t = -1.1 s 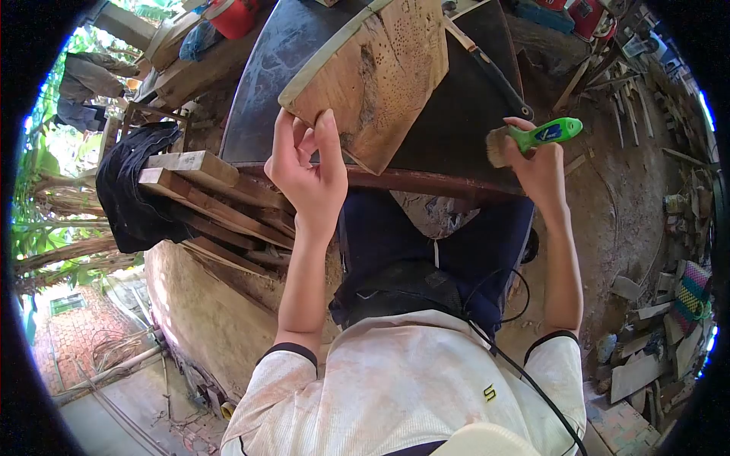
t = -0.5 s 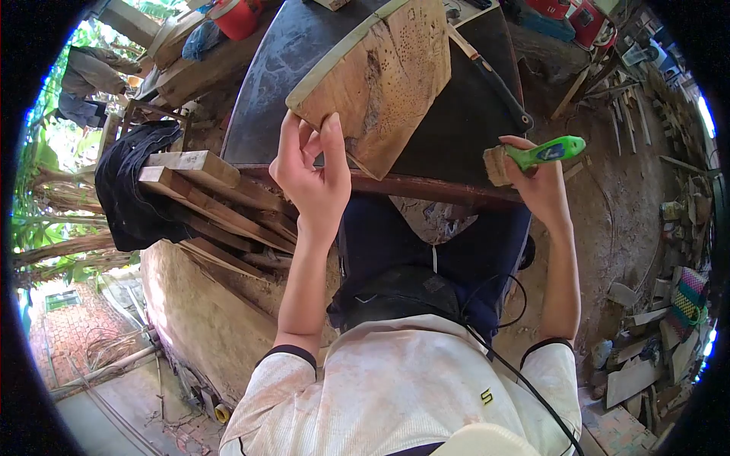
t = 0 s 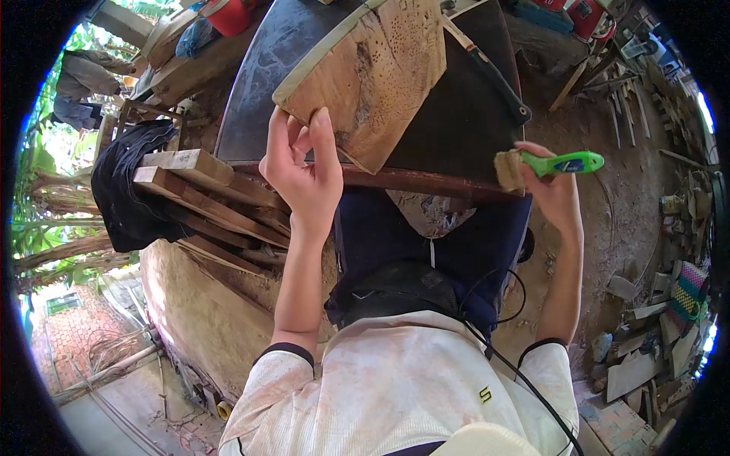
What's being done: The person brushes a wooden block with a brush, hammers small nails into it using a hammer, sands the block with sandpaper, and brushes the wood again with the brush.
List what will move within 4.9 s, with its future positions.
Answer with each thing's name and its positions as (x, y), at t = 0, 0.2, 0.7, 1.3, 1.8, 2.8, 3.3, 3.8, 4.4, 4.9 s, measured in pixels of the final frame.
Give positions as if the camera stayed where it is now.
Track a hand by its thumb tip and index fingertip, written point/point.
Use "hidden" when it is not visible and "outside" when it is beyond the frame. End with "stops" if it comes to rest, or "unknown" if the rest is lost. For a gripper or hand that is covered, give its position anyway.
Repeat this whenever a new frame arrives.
wooden block with many small holes: (370, 78) (371, 77) (370, 80) (370, 80) (372, 78) (383, 74) (377, 145) (398, 169) (410, 162) (408, 161)
green-handled paintbrush: (545, 166) (553, 166) (565, 148) (574, 147) (554, 147) (565, 179) (568, 188) (567, 187) (567, 194) (511, 179)
left hand: (319, 114)/(300, 91) (322, 114)/(301, 91) (323, 114)/(305, 91) (323, 113)/(303, 91) (323, 113)/(303, 91) (377, 133)/(367, 132) (340, 190)/(343, 189) (350, 195)/(356, 188) (360, 179)/(372, 177) (356, 171)/(370, 176)
right hand: (521, 166)/(518, 148) (528, 160)/(525, 141) (544, 143)/(544, 125) (549, 138)/(551, 124) (534, 141)/(534, 129) (549, 166)/(555, 150) (553, 176)/(559, 159) (551, 176)/(559, 159) (555, 180)/(566, 165) (491, 161)/(501, 137)

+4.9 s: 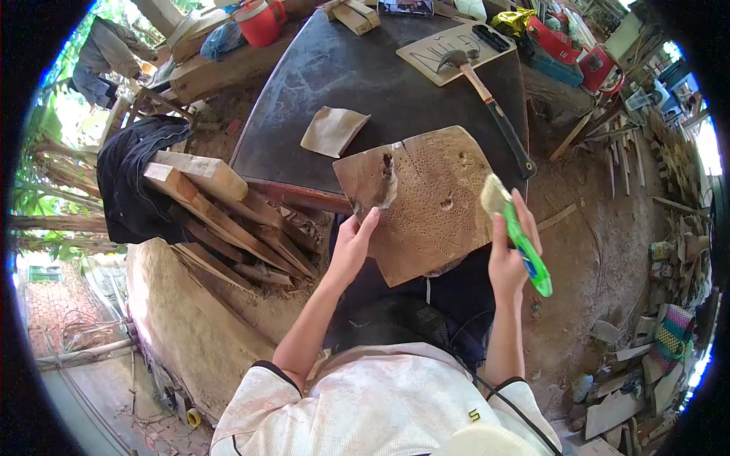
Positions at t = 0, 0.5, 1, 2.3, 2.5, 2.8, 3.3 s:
green-handled paintbrush: (516, 231) (433, 222) (358, 173) (299, 139) stops
piece of sandpaper: (334, 131) (334, 131) (334, 131) (342, 115) (354, 112) (356, 117) (356, 117)
left hand: (372, 208)/(383, 214) (419, 266)/(418, 268) (366, 209)/(374, 217) (333, 106)/(326, 111) (345, 111)/(339, 114) (356, 115)/(344, 115) (385, 146)/(376, 148)
right hand: (500, 214)/(511, 193) (430, 220)/(415, 189) (446, 197)/(462, 155) (448, 193)/(451, 174) stops

